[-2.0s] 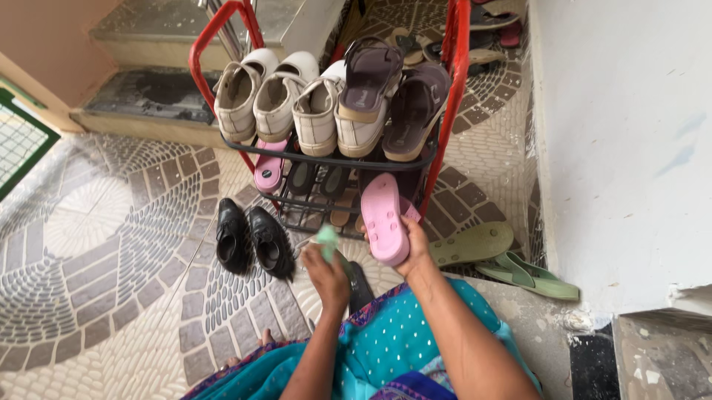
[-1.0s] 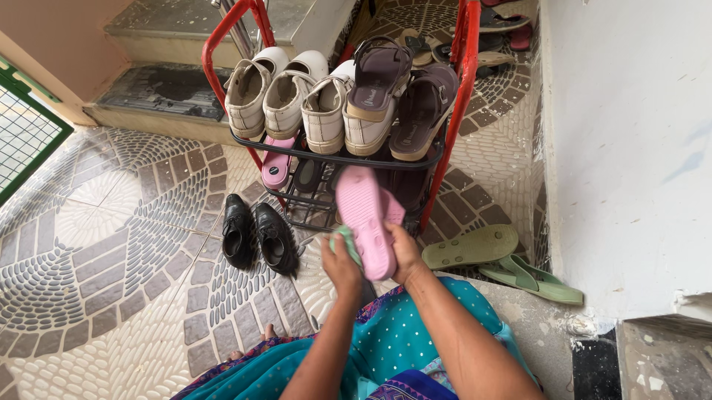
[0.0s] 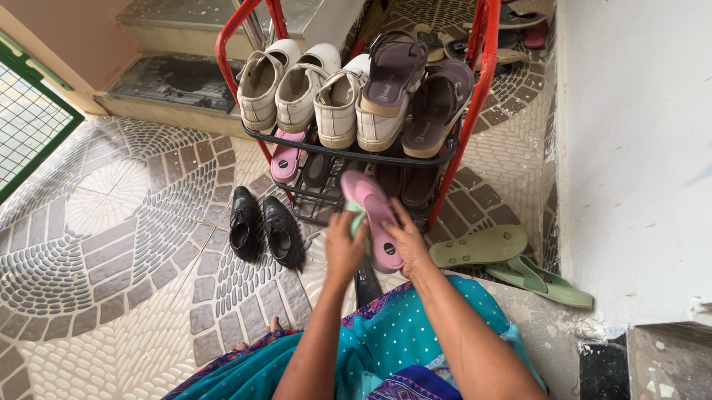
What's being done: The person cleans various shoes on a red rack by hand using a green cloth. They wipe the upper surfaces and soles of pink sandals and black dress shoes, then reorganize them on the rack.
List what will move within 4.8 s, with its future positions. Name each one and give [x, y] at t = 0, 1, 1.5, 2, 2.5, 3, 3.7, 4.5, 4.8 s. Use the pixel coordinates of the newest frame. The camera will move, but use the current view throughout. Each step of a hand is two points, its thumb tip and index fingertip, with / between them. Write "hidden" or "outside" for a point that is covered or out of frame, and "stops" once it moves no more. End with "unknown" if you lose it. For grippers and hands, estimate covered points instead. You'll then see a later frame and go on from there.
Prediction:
pink flip-flop sandal: [374, 219] [387, 215] [365, 233] [361, 229] [358, 220] [356, 237] [291, 164] [280, 163] [279, 163]
green cloth: [356, 220] [370, 225] [350, 236] [348, 220] [345, 217] [309, 219] [287, 239] stops
left hand: [362, 221]/[355, 213] [376, 231]/[371, 225] [356, 233]/[351, 226] [354, 220]/[350, 212] [348, 217]/[341, 207] [313, 217]/[309, 213] [272, 233]/[274, 233] stops
right hand: [384, 222]/[390, 203] [394, 230]/[393, 218] [379, 239]/[374, 230] [374, 249]/[381, 217] [372, 247]/[380, 218] [371, 247]/[388, 229] [305, 150]/[316, 140] [289, 164]/[305, 146] [289, 166]/[308, 149]

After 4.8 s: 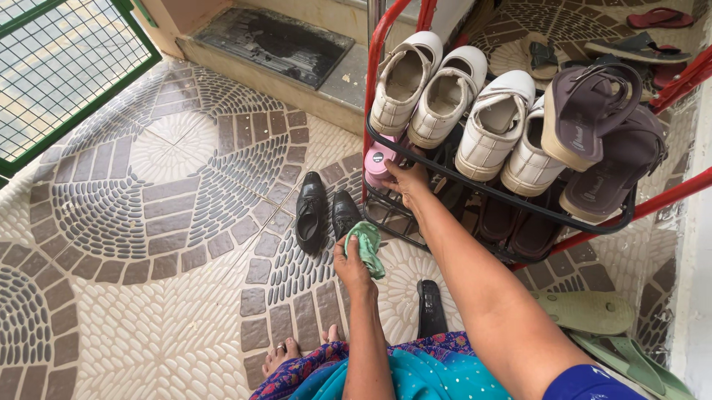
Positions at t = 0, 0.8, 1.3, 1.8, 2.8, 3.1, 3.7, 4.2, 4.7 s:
green cloth: [366, 247] [363, 246] [363, 243] [354, 248] [404, 247] [411, 246] [423, 292] [413, 287] [414, 268]
black insole: [431, 309] [428, 314] [427, 280] [418, 242] [436, 232] [440, 236] [433, 231] [435, 246] [486, 224]
left hand: [352, 237]/[353, 235] [348, 238]/[349, 237] [347, 235]/[347, 235] [335, 242]/[335, 239] [390, 242]/[386, 229] [415, 238]/[414, 227] [427, 271]/[420, 275] [429, 262]/[425, 263] [419, 244]/[411, 246]
right hand: [385, 163]/[408, 147] [428, 295]/[412, 284] [433, 259]/[432, 248] [455, 231]/[456, 229] [475, 218]/[471, 214] [476, 223]/[474, 218] [484, 235]/[483, 230] [444, 265]/[441, 266] [491, 231]/[489, 230]

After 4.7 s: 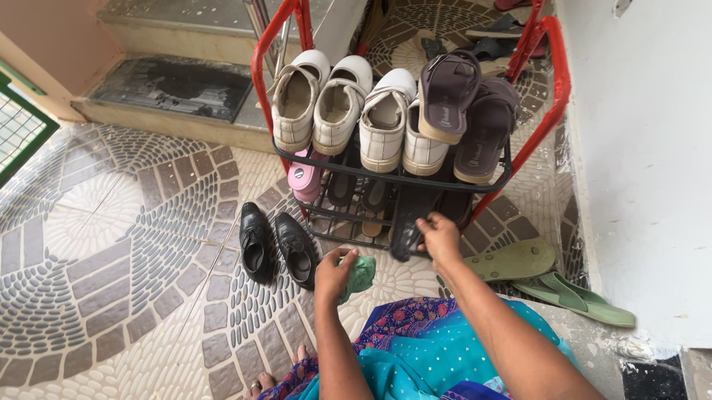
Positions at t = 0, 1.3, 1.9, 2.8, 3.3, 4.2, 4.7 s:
green cloth: [358, 274] [351, 269] [335, 299] [375, 292] [363, 308] [407, 214] [425, 228]
black insole: [412, 217] [341, 95] [335, 100] stops
black dress shoe: [297, 250] [297, 250] [291, 252] [395, 276] [399, 274] [495, 246] [496, 251]
left hand: [356, 252]/[351, 255] [341, 247]/[337, 252] [325, 288]/[315, 287] [369, 270]/[368, 269] [392, 282]/[395, 280] [456, 232]/[460, 234] [427, 255]/[446, 242]
right hand: [417, 221]/[416, 221] [343, 106]/[359, 91] [335, 258]/[341, 252] [416, 273]/[410, 263] [422, 261]/[415, 257] [504, 226]/[501, 206] [489, 260]/[500, 225]

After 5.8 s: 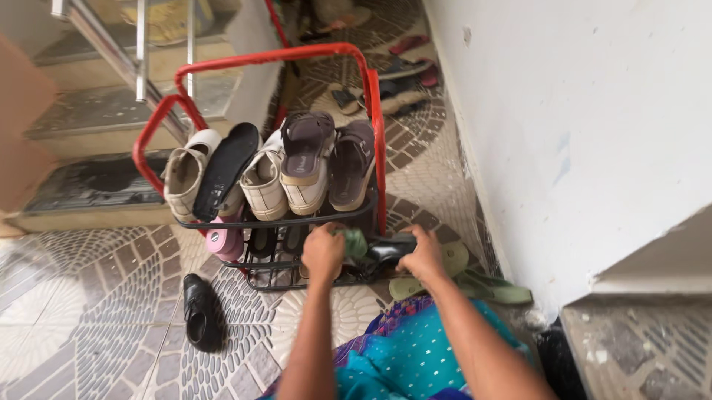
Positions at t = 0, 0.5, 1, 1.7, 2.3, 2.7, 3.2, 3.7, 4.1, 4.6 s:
green cloth: [353, 242] [388, 238] [366, 241] [398, 247] [360, 239] [356, 245] [342, 243] [340, 254] [333, 253] [346, 241]
black dress shoe: [375, 251] [357, 253] [377, 254] [356, 260] [373, 249] [371, 250] stops
left hand: [343, 241]/[348, 234] [393, 246]/[386, 237] [375, 248]/[370, 242] [406, 263]/[405, 253] [364, 251]/[357, 241] [360, 255]/[352, 248] [346, 250]/[340, 245] [348, 253]/[341, 246] [343, 249]/[339, 244] [351, 249]/[346, 238]
right hand: [398, 270]/[402, 234] [402, 246]/[399, 232] [398, 265]/[389, 238] [395, 244]/[398, 218] [394, 260]/[397, 229] [392, 261]/[398, 233] [393, 268]/[395, 237] [396, 266]/[397, 235] [399, 263]/[395, 235] [382, 261]/[395, 232]

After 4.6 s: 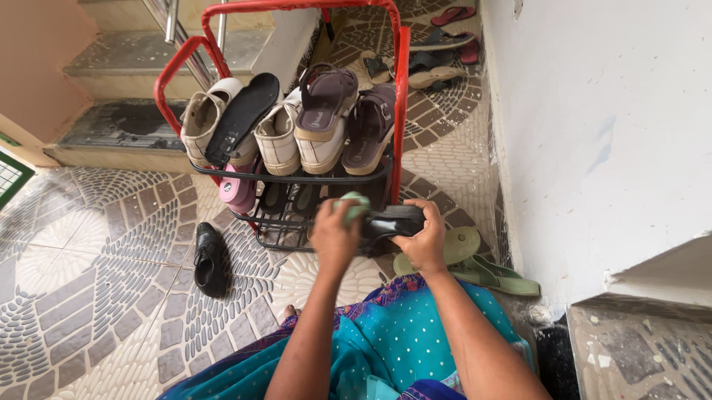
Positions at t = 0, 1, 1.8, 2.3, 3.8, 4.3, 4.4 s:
green cloth: [354, 206] [338, 217] [338, 217] [357, 213] stops
left hand: [358, 215]/[355, 203] [345, 215]/[339, 211] [340, 212]/[334, 206] [367, 217]/[364, 212] [364, 223]/[366, 217] [366, 224]/[368, 217] [358, 225]/[364, 219]

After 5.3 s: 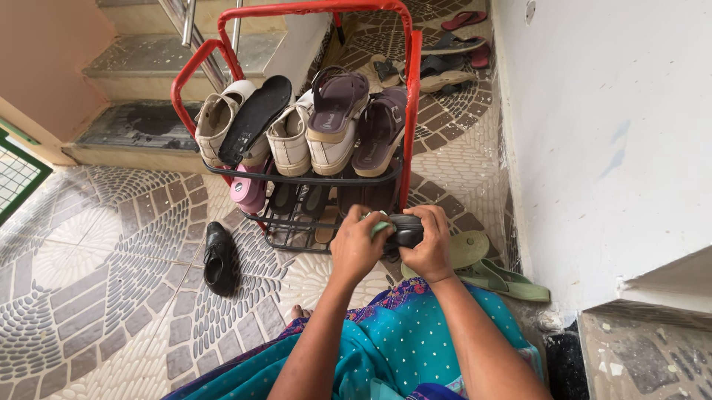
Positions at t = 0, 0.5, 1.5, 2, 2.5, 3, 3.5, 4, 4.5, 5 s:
green cloth: [379, 227] [372, 227] [384, 228] [391, 229] [389, 231] [363, 233] [380, 230] [379, 232] [341, 231] [377, 234]
black dress shoe: [398, 232] [393, 234] [399, 234] [401, 233] [402, 234] [387, 231] [395, 236] [396, 238] [380, 238] [396, 233]
left hand: [387, 228]/[384, 223] [380, 230]/[373, 217] [375, 237]/[389, 226] [389, 240]/[400, 229] [396, 236]/[396, 224] [373, 237]/[371, 227] [387, 232]/[381, 223] [387, 234]/[384, 225] [351, 231]/[345, 224] [381, 234]/[382, 223]

